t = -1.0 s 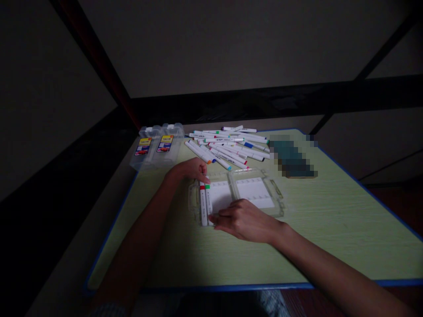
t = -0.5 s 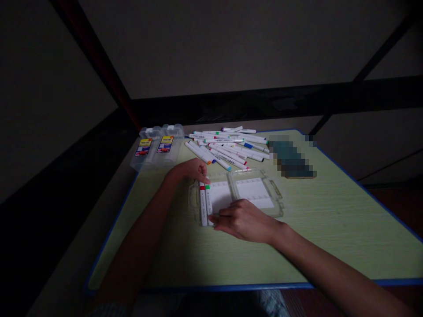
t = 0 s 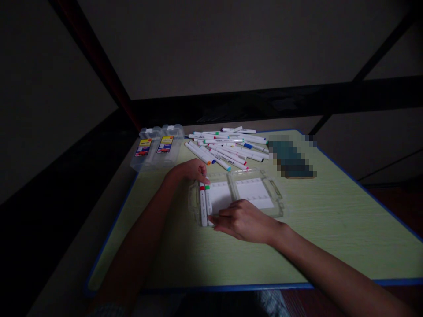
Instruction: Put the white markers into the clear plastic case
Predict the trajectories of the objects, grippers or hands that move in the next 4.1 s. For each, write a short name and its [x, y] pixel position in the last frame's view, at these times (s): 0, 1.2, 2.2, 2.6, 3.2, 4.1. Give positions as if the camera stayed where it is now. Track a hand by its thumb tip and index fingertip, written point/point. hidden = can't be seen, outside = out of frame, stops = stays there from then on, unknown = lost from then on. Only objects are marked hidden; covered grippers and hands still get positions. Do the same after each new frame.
left hand: [209, 185]/[204, 177] [207, 166]/[204, 161] [197, 163]/[207, 158] [199, 161]/[206, 162] [201, 161]/[204, 163] [202, 159]/[206, 159]
right hand: [216, 227]/[211, 222] [215, 232]/[211, 224] [251, 167]/[242, 166] [252, 168]/[237, 165] [248, 171]/[236, 168] [246, 170]/[238, 167]

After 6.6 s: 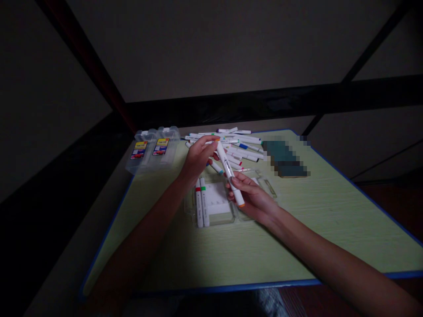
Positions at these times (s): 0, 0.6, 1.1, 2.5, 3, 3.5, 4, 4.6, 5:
white marker with orange ends: [229, 173] [226, 178] [218, 173] [211, 190] [210, 197] [210, 201] stops
left hand: [217, 144]/[221, 141] [217, 149]/[214, 146] [207, 145]/[204, 145] [209, 163]/[206, 162] [210, 174]/[206, 170] [209, 177]/[205, 171] [211, 178]/[206, 171] stops
right hand: [231, 180]/[229, 177] [226, 184]/[224, 182] [225, 185]/[219, 175] [214, 222]/[226, 216] [212, 229]/[223, 219] [211, 233]/[222, 221] [212, 233]/[224, 223] [211, 233]/[222, 223] [211, 231]/[210, 224]

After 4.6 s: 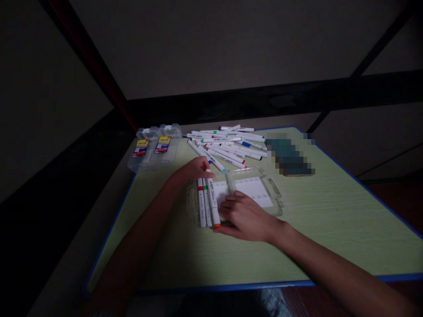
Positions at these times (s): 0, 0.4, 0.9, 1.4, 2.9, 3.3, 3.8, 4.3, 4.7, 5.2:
white marker with orange ends: [213, 200] [213, 199] [212, 198] [212, 198] [216, 173] [222, 160] [264, 142] [264, 147] [261, 149] [261, 151]
left hand: [214, 178]/[208, 170] [216, 178]/[208, 170] [215, 178]/[208, 170] [215, 178]/[208, 170] [204, 152]/[198, 153] [200, 145]/[197, 145] [203, 150]/[200, 148] [205, 151]/[202, 151] stops
right hand: [214, 231]/[225, 221] [214, 230]/[213, 223] [214, 229]/[214, 224] [215, 229]/[213, 225] [231, 195]/[231, 195] [242, 177]/[243, 179] [274, 156]/[276, 159] [273, 159]/[276, 161] [270, 161]/[274, 160] [269, 162]/[273, 159]

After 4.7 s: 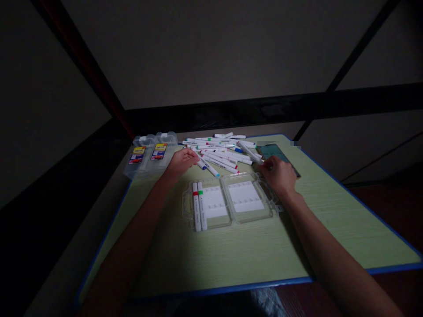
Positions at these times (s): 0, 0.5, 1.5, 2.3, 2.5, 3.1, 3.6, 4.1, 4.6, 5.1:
left hand: [200, 159]/[198, 159] [199, 160]/[198, 160] [200, 160]/[198, 161] [199, 161]/[197, 161] [199, 161]/[197, 161] [197, 161]/[195, 160] [192, 169]/[198, 161] [191, 171]/[200, 164] [190, 170]/[199, 164] [187, 167]/[198, 161]
right hand: [261, 166]/[265, 165] [260, 167]/[264, 164] [257, 164]/[264, 171] [256, 164]/[264, 170] [257, 164]/[264, 170] [245, 168]/[250, 173] [228, 186]/[234, 186] [228, 187]/[233, 187] [231, 186]/[233, 188] [231, 186]/[232, 188]

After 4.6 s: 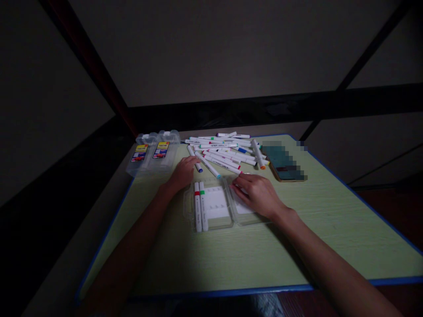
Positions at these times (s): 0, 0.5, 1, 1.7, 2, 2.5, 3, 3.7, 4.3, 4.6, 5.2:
white marker with dark blue ends: [195, 158] [195, 162] [193, 162] [194, 166] [194, 165] [204, 158] [224, 167] [220, 173] [220, 166] [218, 163] [213, 167]
left hand: [192, 169]/[201, 164] [189, 166]/[200, 160] [192, 167]/[198, 166] [195, 167]/[198, 168] [194, 168]/[198, 167] [202, 162]/[205, 159] [220, 172]/[223, 168] [226, 166]/[227, 163] [218, 157]/[225, 153] [218, 155]/[223, 149] [213, 155]/[203, 135]
right hand: [233, 186]/[236, 189] [234, 187]/[235, 188] [234, 187]/[234, 189] [233, 188]/[235, 190] [233, 189]/[236, 191] [232, 189]/[234, 192] [231, 189]/[235, 193] [226, 196]/[229, 199] [225, 189]/[229, 185] [223, 194]/[229, 185] [219, 199]/[229, 188]

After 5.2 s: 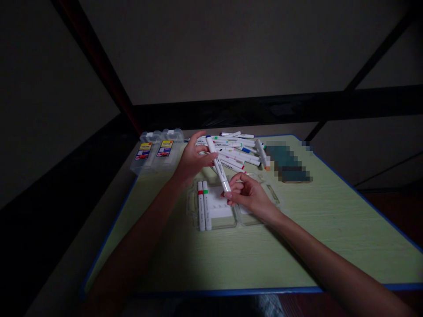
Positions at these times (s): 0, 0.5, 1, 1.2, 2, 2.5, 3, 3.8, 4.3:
white marker with dark blue ends: [219, 166] [217, 172] [216, 189] [215, 191] [213, 202] stops
left hand: [218, 155]/[208, 134] [217, 159]/[210, 144] [216, 175]/[214, 161] [216, 177]/[214, 165] [214, 184]/[209, 175] stops
right hand: [224, 199]/[233, 188] [222, 204]/[234, 197] [218, 219]/[230, 218] [217, 222]/[229, 221] [216, 235]/[227, 229] stops

